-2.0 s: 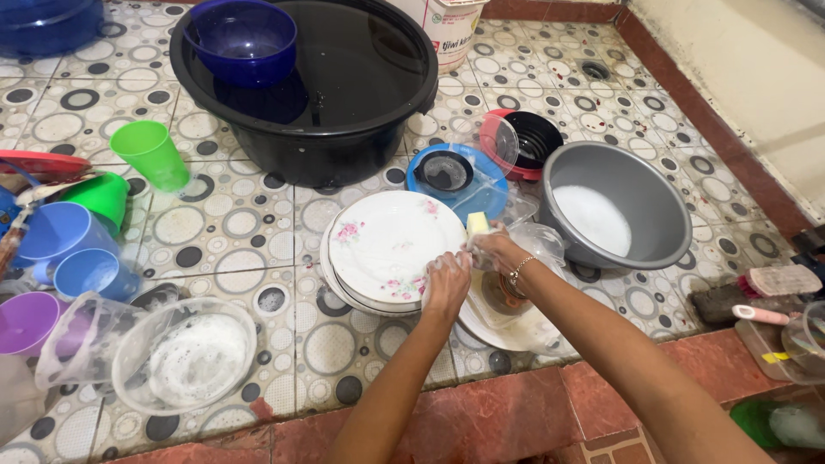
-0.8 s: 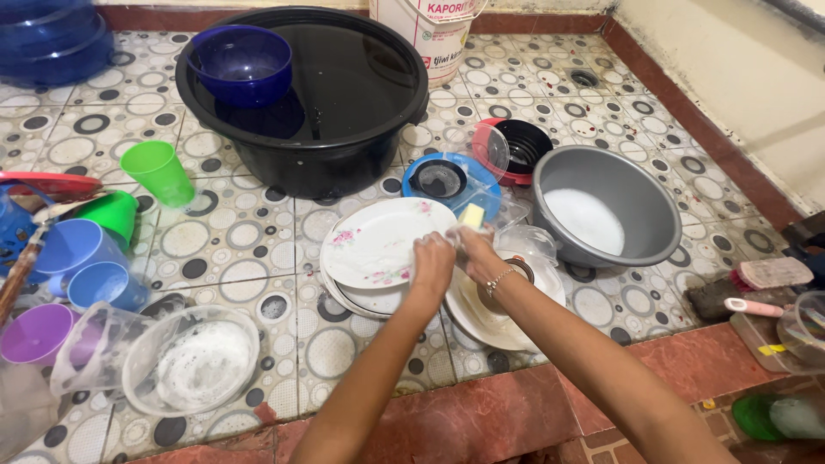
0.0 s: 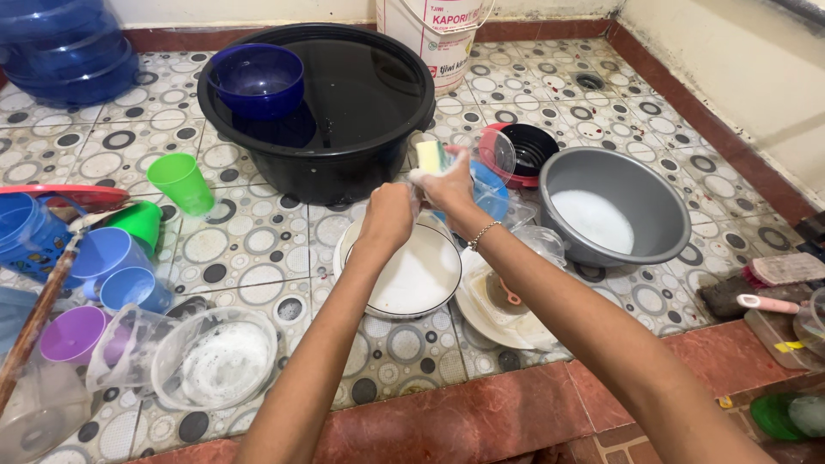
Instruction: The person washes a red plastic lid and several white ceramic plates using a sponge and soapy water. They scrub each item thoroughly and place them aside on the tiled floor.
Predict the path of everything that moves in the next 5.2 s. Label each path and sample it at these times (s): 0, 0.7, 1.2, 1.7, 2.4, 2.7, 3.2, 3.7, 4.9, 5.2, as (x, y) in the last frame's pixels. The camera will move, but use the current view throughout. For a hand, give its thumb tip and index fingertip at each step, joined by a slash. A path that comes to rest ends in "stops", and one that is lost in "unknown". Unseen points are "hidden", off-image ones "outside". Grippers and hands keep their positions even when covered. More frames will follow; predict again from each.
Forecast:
white plate with pink flowers: (402, 217) (381, 215) (384, 213) (367, 217) (358, 212) (367, 209) (371, 202) (368, 203) (380, 257) (380, 257)
yellow and green sponge: (431, 157) (412, 174) (428, 167) (393, 183) (373, 196) (387, 186) (357, 235) (346, 238) (370, 250) (364, 249)
left hand: (412, 201)/(409, 204) (377, 171)/(375, 179) (380, 174)/(383, 177) (365, 180)/(368, 179) (348, 161)/(353, 164) (363, 168)/(365, 169) (354, 170)/(354, 174) (348, 168)/(350, 178) (328, 227)/(324, 229) (326, 233)/(321, 224)
right hand: (414, 177)/(446, 150) (409, 176)/(425, 165) (426, 176)/(434, 164) (386, 202)/(396, 185) (370, 216)/(373, 201) (381, 204)/(388, 190) (365, 250)/(362, 243) (354, 256)/(352, 248) (371, 265)/(366, 246) (364, 263)/(360, 246)

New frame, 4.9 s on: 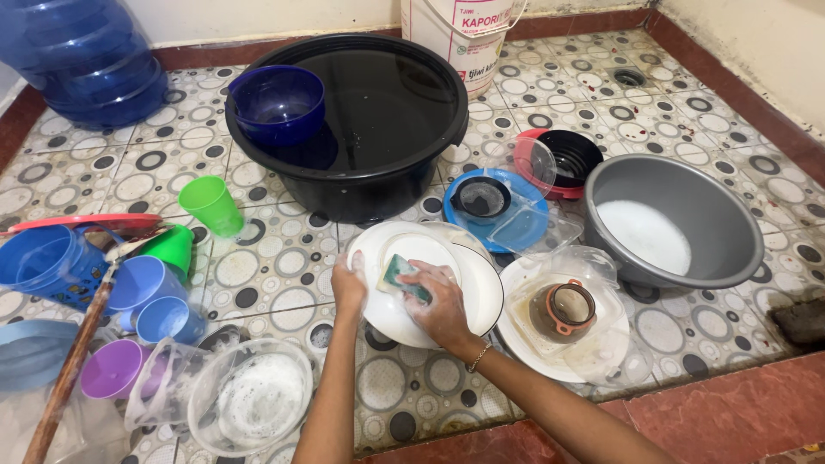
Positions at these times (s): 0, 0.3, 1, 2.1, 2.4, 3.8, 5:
yellow and green sponge: (404, 277) (397, 276) (416, 263) (424, 263) (424, 263) (400, 262) (438, 239)
left hand: (358, 251)/(353, 251) (356, 257)/(350, 246) (373, 255)/(346, 246) (387, 252)/(345, 247) (357, 253)/(348, 244) (348, 246)/(349, 246) (347, 247)/(348, 246)
right hand: (408, 297)/(402, 278) (400, 296)/(396, 278) (416, 283)/(414, 263) (457, 161)/(449, 160) (458, 225)/(458, 211) (399, 279)/(402, 264) (434, 258)/(443, 242)

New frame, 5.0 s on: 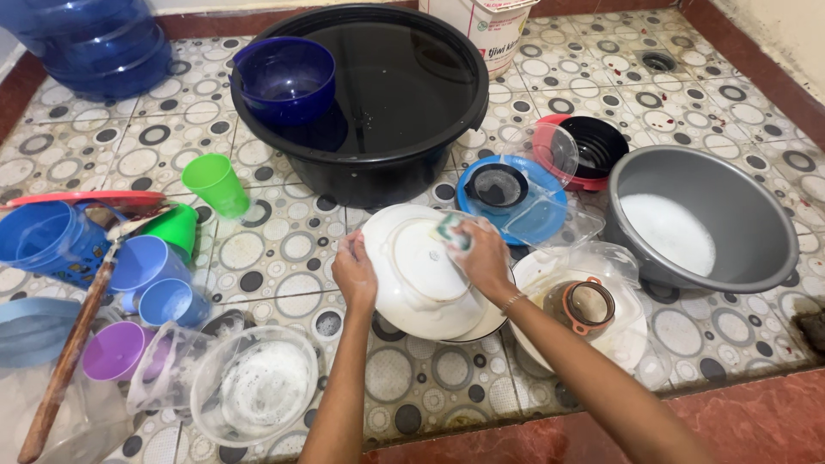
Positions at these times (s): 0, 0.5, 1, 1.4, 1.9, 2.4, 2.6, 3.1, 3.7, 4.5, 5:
yellow and green sponge: (452, 231) (415, 255) (462, 268) (386, 235) (471, 225) (469, 305) (439, 316) (377, 258) (494, 280) (384, 229) (446, 319)
left hand: (358, 235)/(359, 235) (356, 236)/(358, 235) (356, 234)/(359, 236) (358, 235)/(364, 237) (360, 234)/(363, 236) (357, 236)/(361, 246) (358, 240)/(361, 243) (337, 232)/(366, 233) (360, 238)/(362, 239) (337, 236)/(378, 236) (341, 233)/(368, 236)
right hand: (447, 250)/(457, 234) (414, 273)/(419, 257) (457, 287)/(464, 273) (396, 255)/(391, 239) (471, 230)/(480, 220) (466, 322)/(476, 301) (434, 336)/(433, 317) (386, 278)/(377, 263) (498, 301)/(501, 289) (397, 248)/(383, 234) (460, 339)/(457, 327)

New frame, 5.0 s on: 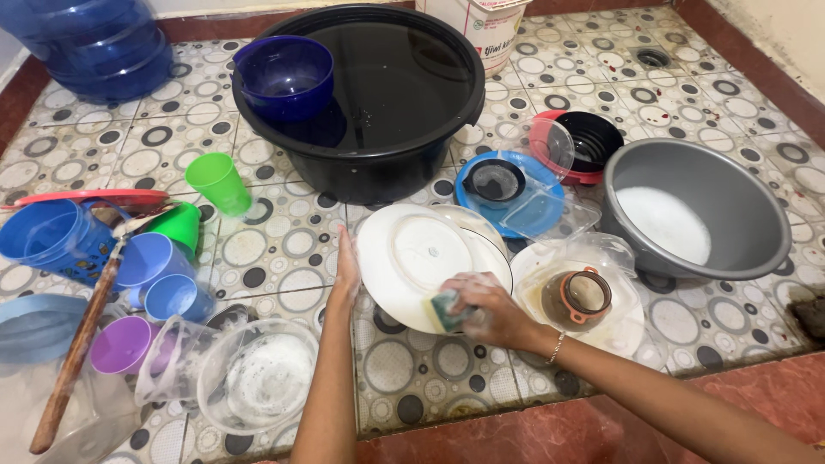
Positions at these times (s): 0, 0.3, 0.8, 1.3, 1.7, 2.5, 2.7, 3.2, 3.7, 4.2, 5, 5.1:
yellow and green sponge: (446, 309) (472, 282) (413, 242) (447, 221) (443, 274) (380, 217) (387, 264) (467, 314) (481, 244) (400, 217) (485, 265) (482, 282)
left hand: (342, 228)/(369, 232) (363, 237)/(369, 236) (361, 236)/(372, 238) (361, 232)/(369, 234) (362, 235)/(367, 234) (329, 231)/(375, 231) (319, 230)/(374, 233) (333, 227)/(371, 234) (360, 233)/(367, 238) stops
right hand: (460, 328)/(457, 316) (478, 298)/(488, 285) (425, 266)/(424, 250) (452, 235)/(447, 218) (450, 292)/(444, 275) (396, 232)/(380, 211) (408, 282)/(385, 271) (489, 326)/(476, 322) (492, 255)/(493, 243) (423, 223)/(406, 213) (482, 277)/(487, 254) (482, 295)/(486, 275)

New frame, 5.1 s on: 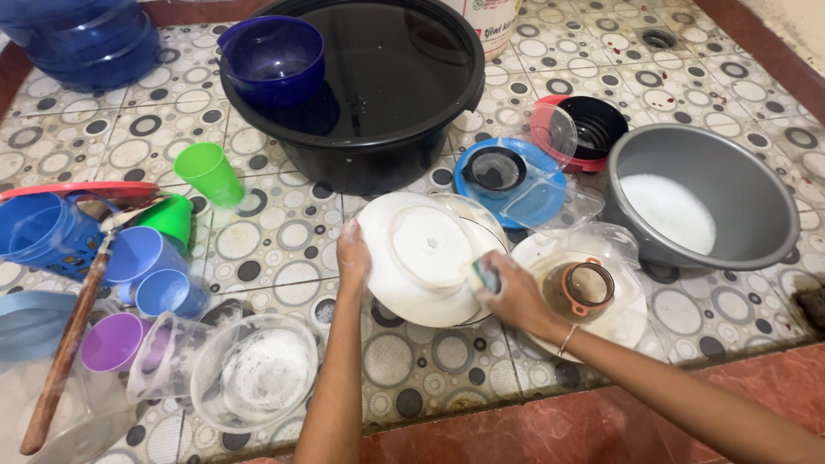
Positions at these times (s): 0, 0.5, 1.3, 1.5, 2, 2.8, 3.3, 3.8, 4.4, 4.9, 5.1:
white plate with pink flowers: (420, 259) (417, 252) (419, 253) (419, 250) (420, 249) (424, 250) (425, 245) (422, 247) (428, 223) (500, 201) (485, 205)
yellow and green sponge: (481, 276) (392, 268) (464, 203) (484, 252) (434, 213) (452, 215) (398, 227) (466, 208) (459, 234) (502, 205) (517, 195)
left hand: (354, 222)/(361, 223) (331, 224)/(353, 217) (357, 222)/(348, 227) (358, 219)/(349, 222) (364, 214)/(353, 214) (366, 211)/(358, 212) (362, 211)/(374, 219) (374, 206)/(372, 212) (397, 185)/(413, 203) (424, 214)/(408, 212) (423, 209)/(422, 210)
right hand: (481, 290)/(485, 268) (396, 294)/(391, 272) (462, 216)/(470, 199) (483, 269)/(492, 255) (436, 233)/(436, 214) (452, 231)/(456, 211) (403, 252)/(402, 226) (466, 221)/(483, 205) (452, 261)/(457, 204) (545, 188)/(553, 174) (537, 201)/(534, 199)

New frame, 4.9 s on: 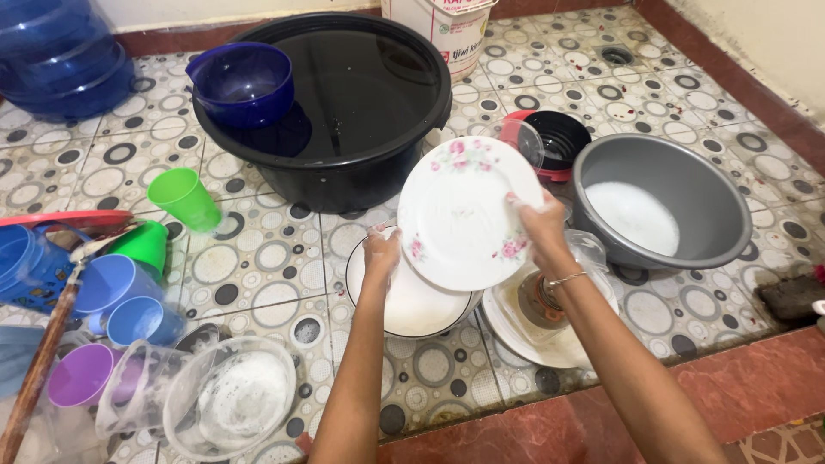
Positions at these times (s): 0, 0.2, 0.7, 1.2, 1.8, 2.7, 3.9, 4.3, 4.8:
white plate with pink flowers: (469, 213) (455, 217) (411, 241) (400, 240) (385, 230) (378, 231) (399, 237) stops
yellow and green sponge: (467, 217) (482, 206) (514, 184) (437, 239) (374, 271) (396, 275) (434, 199) (390, 227) (408, 201)
left hand: (397, 228)/(382, 227) (394, 223)/(395, 224) (342, 231)/(359, 244) (329, 231)/(349, 237) (305, 227)/(328, 230) (299, 229)/(313, 236) (318, 226)/(339, 227) (320, 229)/(343, 228) (322, 232)/(342, 232)
right hand: (510, 198)/(518, 185) (504, 211)/(502, 209) (502, 189)/(518, 187) (441, 263)/(447, 240) (385, 291)/(393, 281) (405, 298)/(408, 284) (440, 225)/(446, 213) (392, 252)/(392, 224) (410, 222)/(414, 203)

